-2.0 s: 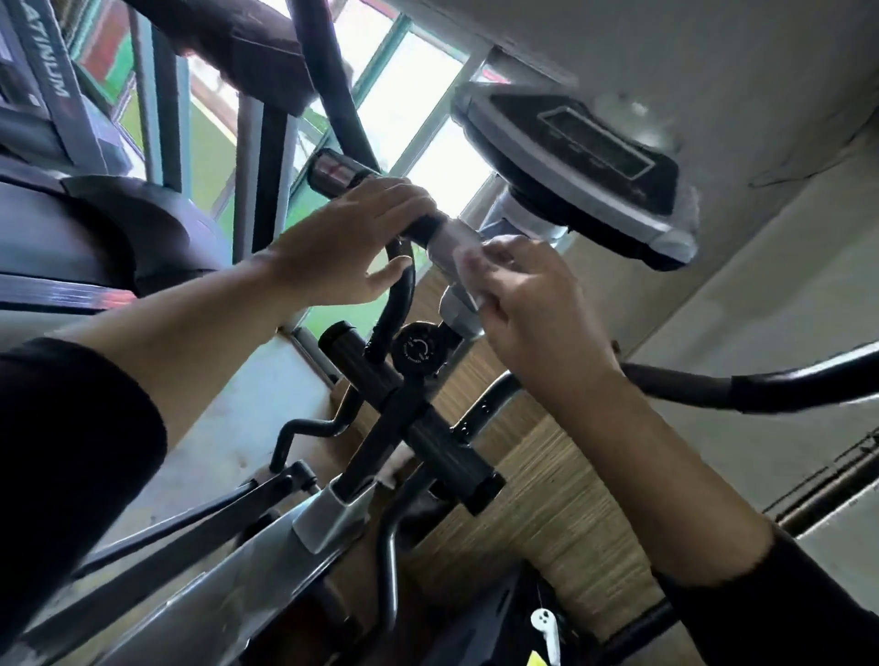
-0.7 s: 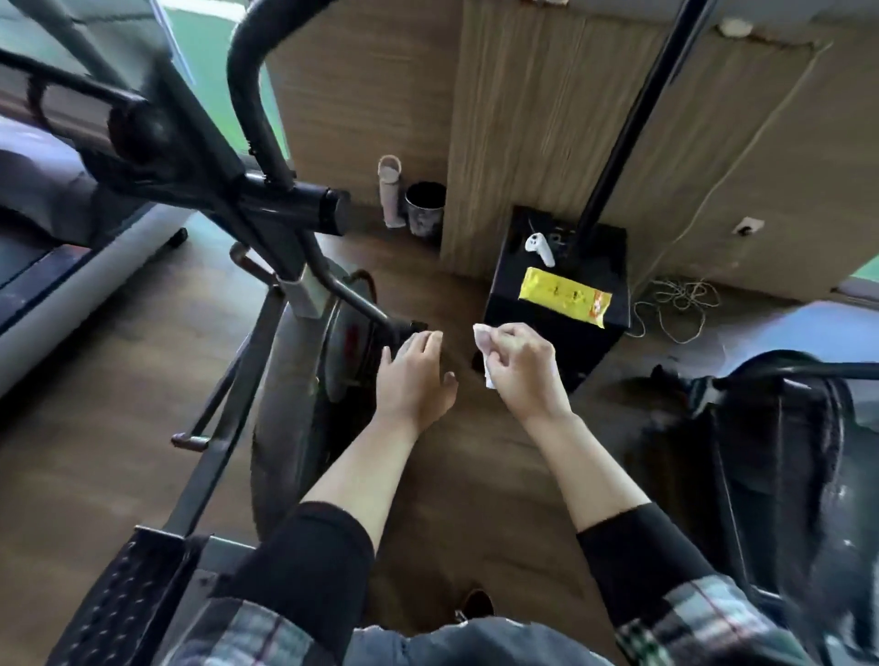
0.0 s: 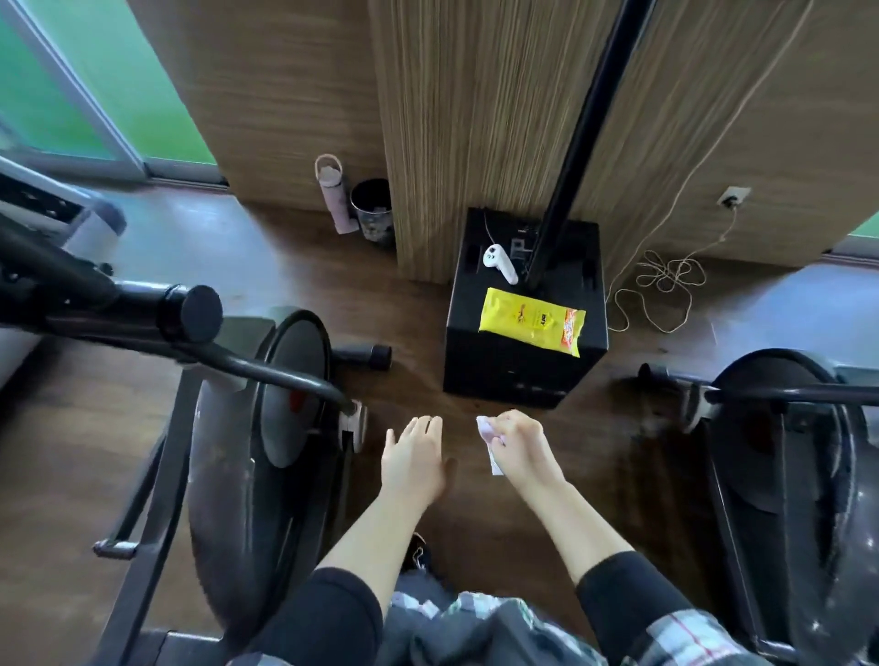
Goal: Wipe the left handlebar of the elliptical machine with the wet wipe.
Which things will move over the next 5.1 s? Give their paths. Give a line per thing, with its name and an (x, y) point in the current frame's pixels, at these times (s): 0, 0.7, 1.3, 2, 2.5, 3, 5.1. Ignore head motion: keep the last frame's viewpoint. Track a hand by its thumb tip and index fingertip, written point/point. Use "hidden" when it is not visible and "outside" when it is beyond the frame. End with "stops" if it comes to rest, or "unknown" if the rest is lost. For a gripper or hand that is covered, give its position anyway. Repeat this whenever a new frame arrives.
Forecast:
white wet wipe: (489, 441) (460, 269) (363, 222) (299, 136) (220, 106) (68, 104) outside
left hand: (449, 449)/(437, 413) (432, 277)/(416, 273) (331, 225)/(322, 226) (275, 145)/(265, 153) (206, 113)/(197, 123) (55, 117)/(44, 132) outside
right hand: (507, 443)/(504, 446) (473, 268)/(474, 267) (366, 215)/(369, 221) (299, 127)/(304, 136) (213, 101)/(224, 109) (54, 100)/(76, 102) outside

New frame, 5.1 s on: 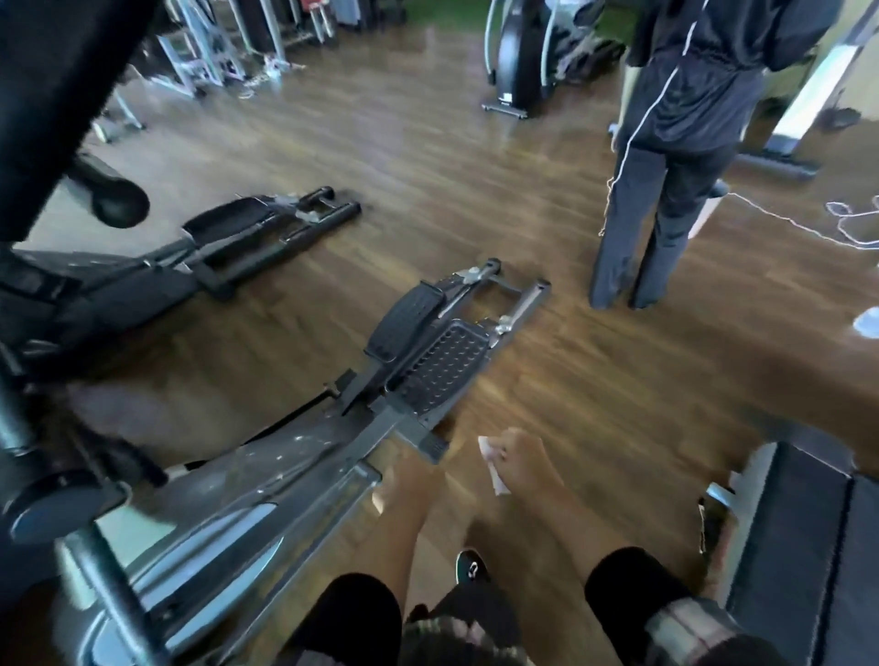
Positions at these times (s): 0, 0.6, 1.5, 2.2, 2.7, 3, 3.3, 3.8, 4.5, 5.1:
white wet wipe: (492, 464) (442, 300) (257, 216) (101, 166) (111, 165) (107, 166) (83, 150) (73, 135) (123, 200) (126, 204)
left hand: (431, 466)/(408, 450) (400, 318)/(383, 320) (174, 118)/(105, 96) (57, 129)/(9, 116) (59, 130)/(29, 120) (56, 134)/(26, 124) (56, 131)/(28, 127) (69, 135)/(32, 129) (72, 142)/(62, 127) (88, 146)/(67, 128)
right hand: (489, 439)/(506, 475) (449, 289)/(446, 292) (248, 201)/(239, 207) (103, 144)/(81, 134) (95, 140)/(75, 131) (93, 145)/(69, 131) (66, 127)/(52, 130) (68, 118)/(52, 121) (108, 175)/(94, 169) (114, 178)/(99, 166)

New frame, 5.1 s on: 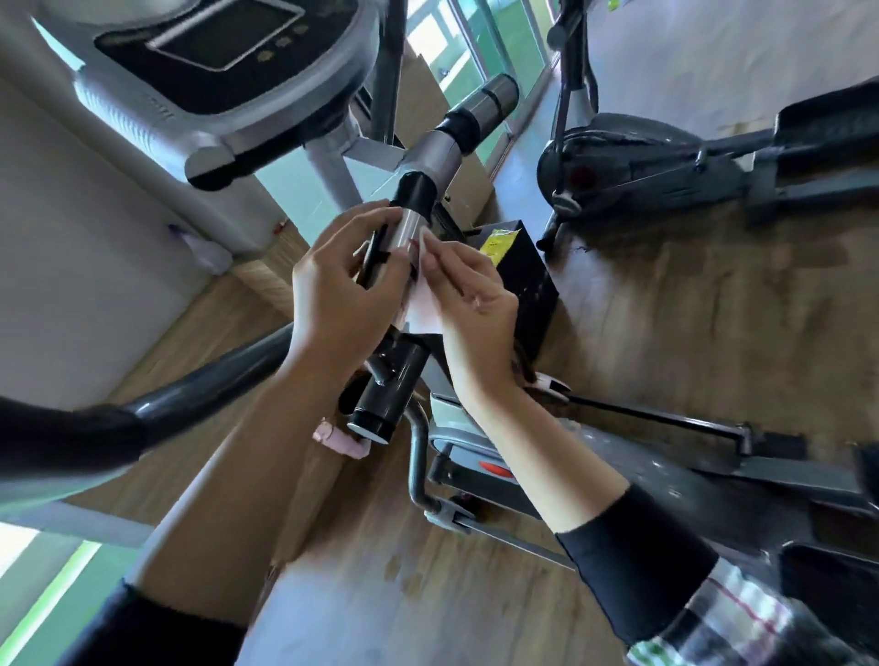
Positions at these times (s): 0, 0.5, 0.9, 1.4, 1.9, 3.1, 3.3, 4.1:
white wet wipe: (423, 297) (421, 299) (435, 277) (423, 278) (420, 262) (407, 301) (416, 328) (402, 342)
left hand: (397, 240)/(400, 208) (400, 242)/(405, 211) (375, 260)/(377, 234) (375, 270)/(374, 241) (367, 285)/(370, 257) (362, 308)/(356, 278) (361, 315)/(351, 283) (358, 331)/(345, 302)
right hand: (426, 264)/(432, 239) (424, 270)/(430, 249) (435, 247)/(430, 227) (422, 248)/(413, 228) (419, 231)/(406, 213) (407, 271)/(404, 247) (411, 287)/(400, 264) (400, 305)/(391, 283)

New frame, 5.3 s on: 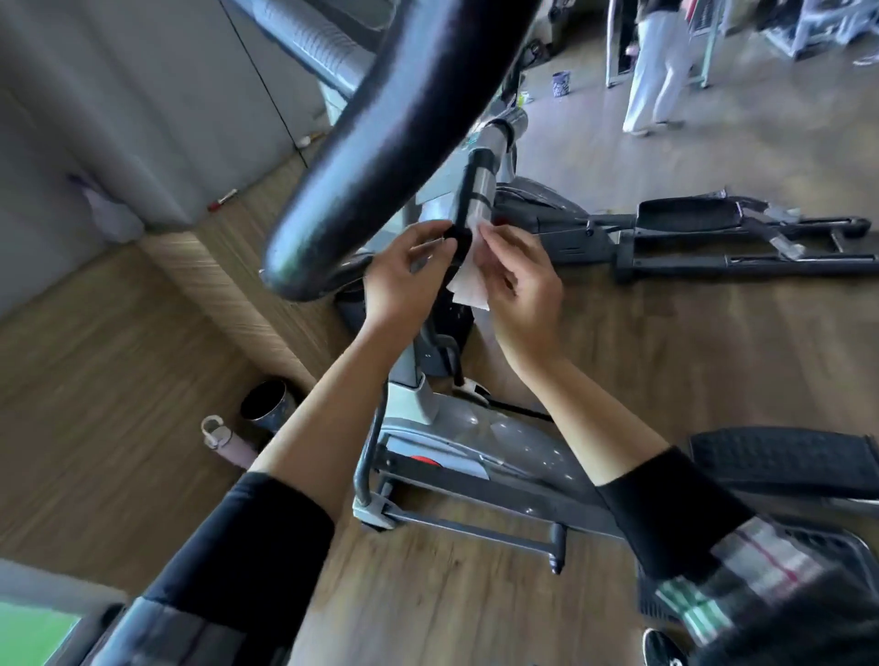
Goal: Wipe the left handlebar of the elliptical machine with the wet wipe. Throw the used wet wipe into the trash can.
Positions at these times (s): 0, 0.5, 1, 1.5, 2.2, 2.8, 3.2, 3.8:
white wet wipe: (470, 277) (463, 276) (464, 273) (497, 356) (418, 584) (262, 572) (222, 487) (159, 407)
left hand: (450, 240)/(452, 223) (448, 241)/(446, 226) (439, 253)/(445, 231) (460, 373)/(452, 349) (390, 620)/(386, 613) (250, 599)/(251, 595) (199, 500)/(201, 505) (140, 411)/(143, 416)
right hand: (485, 251)/(488, 225) (482, 251)/(481, 219) (479, 249)/(481, 222) (502, 342)/(495, 318) (414, 570)/(424, 578) (277, 562)/(277, 570) (225, 480)/(227, 487) (153, 404)/(163, 408)

